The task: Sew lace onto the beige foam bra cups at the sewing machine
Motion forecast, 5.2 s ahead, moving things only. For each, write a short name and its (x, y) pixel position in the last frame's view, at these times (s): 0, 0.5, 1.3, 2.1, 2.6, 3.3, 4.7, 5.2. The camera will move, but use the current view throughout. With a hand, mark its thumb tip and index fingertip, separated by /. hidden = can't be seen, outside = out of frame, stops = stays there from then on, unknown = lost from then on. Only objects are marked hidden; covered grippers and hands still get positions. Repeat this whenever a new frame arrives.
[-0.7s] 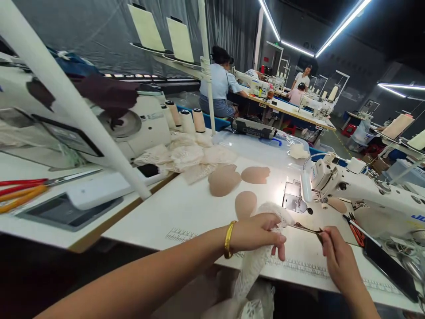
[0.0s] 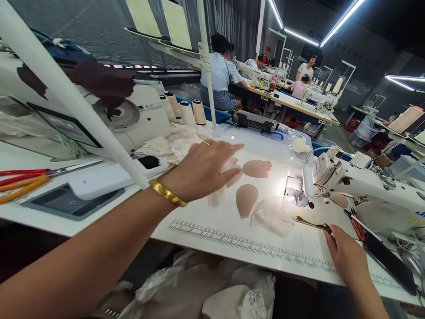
white lace piece: (272, 216) (289, 227) (289, 223) (287, 222) (281, 208) (287, 210) (291, 208) (291, 207)
white lace piece: (219, 188) (200, 175) stops
beige foam bra cup: (246, 200) (246, 200) (279, 224) (285, 227) (280, 212) (288, 210) (293, 207) (293, 205)
small dark scissors: (319, 227) (345, 238) stops
left hand: (246, 176)/(251, 164) (271, 234)/(278, 229) (285, 217)/(274, 221) (290, 225)/(288, 216) (273, 209)/(270, 211) (282, 207)/(277, 212) (293, 203)/(290, 204) (289, 201)/(296, 206)
right hand: (325, 232)/(326, 227) (298, 209)/(297, 210) (302, 202)/(298, 202) (308, 217)/(304, 197) (290, 216)/(281, 213) (300, 214)/(289, 214) (304, 208)/(299, 209) (307, 211)/(298, 210)

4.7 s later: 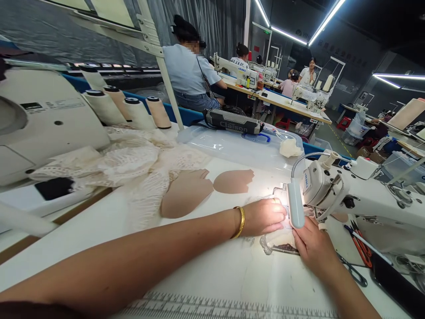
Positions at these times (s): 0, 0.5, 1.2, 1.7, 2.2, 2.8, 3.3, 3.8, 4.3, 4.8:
white lace piece: (280, 234) (280, 233) (280, 203) (241, 249) (246, 279) (253, 265) outside (286, 276) (288, 270) (285, 252)
beige foam bra cup: (284, 229) (284, 227) (281, 205) (257, 254) (261, 287) (264, 274) (288, 281) (287, 247) (291, 243) (288, 231)
left hand: (283, 226)/(280, 226) (278, 223)/(288, 229) (282, 210)/(279, 215) outside/(270, 309) (247, 295)/(267, 261) (255, 245)/(263, 248) (270, 311)/outside (260, 248)/(271, 262) (265, 247)/(278, 260) (268, 239)/(269, 242)
right hand: (298, 231)/(291, 232) (301, 234)/(291, 233) (297, 231)/(290, 233) (269, 257)/(283, 225) (280, 266)/(281, 233) (276, 268)/(291, 234) (290, 265)/(287, 246) (303, 239)/(287, 239) (305, 235)/(291, 234) (306, 234)/(294, 234)

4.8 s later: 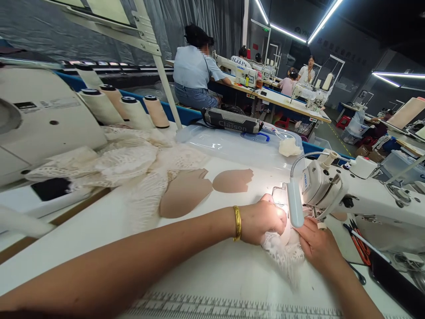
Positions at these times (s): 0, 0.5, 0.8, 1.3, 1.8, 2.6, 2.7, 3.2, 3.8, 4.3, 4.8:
white lace piece: (284, 251) (283, 247) (284, 241) (284, 239) (280, 219) (282, 213) (282, 214) (283, 211) (283, 209) stops
beige foam bra cup: (288, 230) (287, 227) (286, 226) (286, 226) (286, 230) (291, 233) (290, 233) (287, 226) (286, 225) (285, 224) (284, 220)
left hand: (268, 238)/(269, 241) (264, 231)/(268, 235) (267, 224)/(273, 228) (264, 225)/(275, 230) (272, 250)/(272, 229) (263, 228)/(275, 236) (264, 226)/(276, 236) (265, 217)/(278, 227) (270, 218)/(278, 227) (269, 220)/(279, 229) (269, 221)/(283, 227)
right hand: (305, 233)/(293, 233) (305, 235)/(295, 240) (309, 229)/(299, 223) (309, 229)/(301, 221) (304, 230)/(297, 233) (307, 238)/(307, 249) (305, 234)/(301, 243) (299, 228)/(293, 220) (306, 223)/(302, 219) (306, 224)/(303, 223) (307, 225)/(304, 224)

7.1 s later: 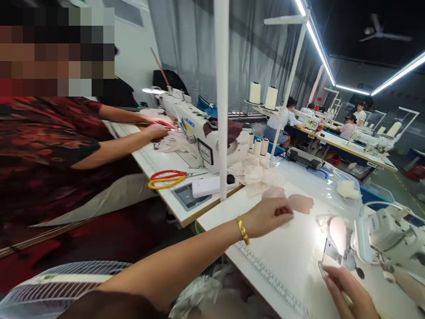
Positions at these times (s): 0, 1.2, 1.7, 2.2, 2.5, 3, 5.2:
white lace piece: hidden (313, 276) (298, 263) (309, 266) (314, 275) (317, 304) (323, 246)
beige foam bra cup: (274, 195) (274, 195) (287, 214) (307, 241) (318, 252) (317, 287) hidden
left hand: (291, 214)/(292, 214) (293, 231)/(297, 217) unknown
right hand: (328, 276)/(323, 266) (340, 255)/(335, 256) (336, 243)/(334, 246) (348, 250)/(340, 249) (350, 254)/(340, 250) (342, 281)/(334, 266) (331, 264)/(328, 264)

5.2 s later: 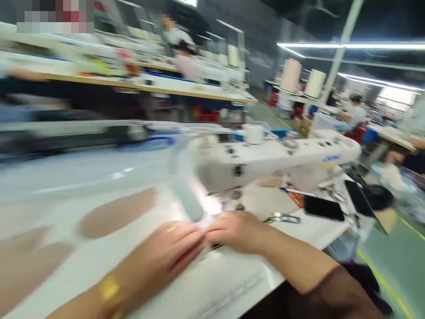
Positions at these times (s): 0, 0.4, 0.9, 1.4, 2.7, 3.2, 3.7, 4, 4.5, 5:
white lace piece: (207, 225) (204, 248) (204, 250) (210, 245) (211, 221) (191, 228) (125, 300) outside (146, 301) outside
beige foam bra cup: hidden (197, 248) (197, 247) (203, 242) (205, 220) (180, 232) (102, 317) outside (114, 309) outside
left hand: (199, 244)/(200, 250) (204, 247)/(192, 255) (201, 251)/(197, 255) (209, 241)/(202, 247) (214, 220)/(212, 221) (153, 246)/(174, 236) outside/(94, 312) unknown
right hand: (209, 244)/(207, 246) (225, 241)/(209, 249) (225, 249)/(194, 261) (228, 236)/(214, 238) (233, 220)/(225, 221) (209, 233)/(214, 224) (160, 264)/(180, 246) (124, 250)/(158, 221) (163, 278)/(203, 224) (182, 312)/(228, 237)

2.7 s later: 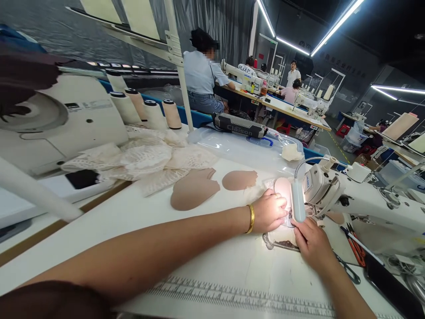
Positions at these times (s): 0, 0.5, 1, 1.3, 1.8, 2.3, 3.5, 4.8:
white lace piece: (282, 218) (273, 215) (243, 240) (203, 246) (254, 251) (259, 286) (261, 267) (273, 277)
beige foam bra cup: (284, 215) (275, 213) (249, 239) (213, 241) (264, 239) (257, 282) (271, 272) (282, 241)
left hand: (283, 218)/(281, 218) (250, 212)/(262, 214) (220, 235)/(238, 236) (171, 246)/(194, 240) outside (249, 243)/(258, 245) (266, 245)/(268, 246) (268, 246)/(269, 257)
right hand: (298, 229)/(290, 225) (286, 228)/(285, 222) (264, 230)/(266, 224) (255, 208)/(261, 198) (278, 245)/(289, 220) (275, 279)/(296, 242) (282, 270)/(296, 240) (300, 235)/(288, 237)

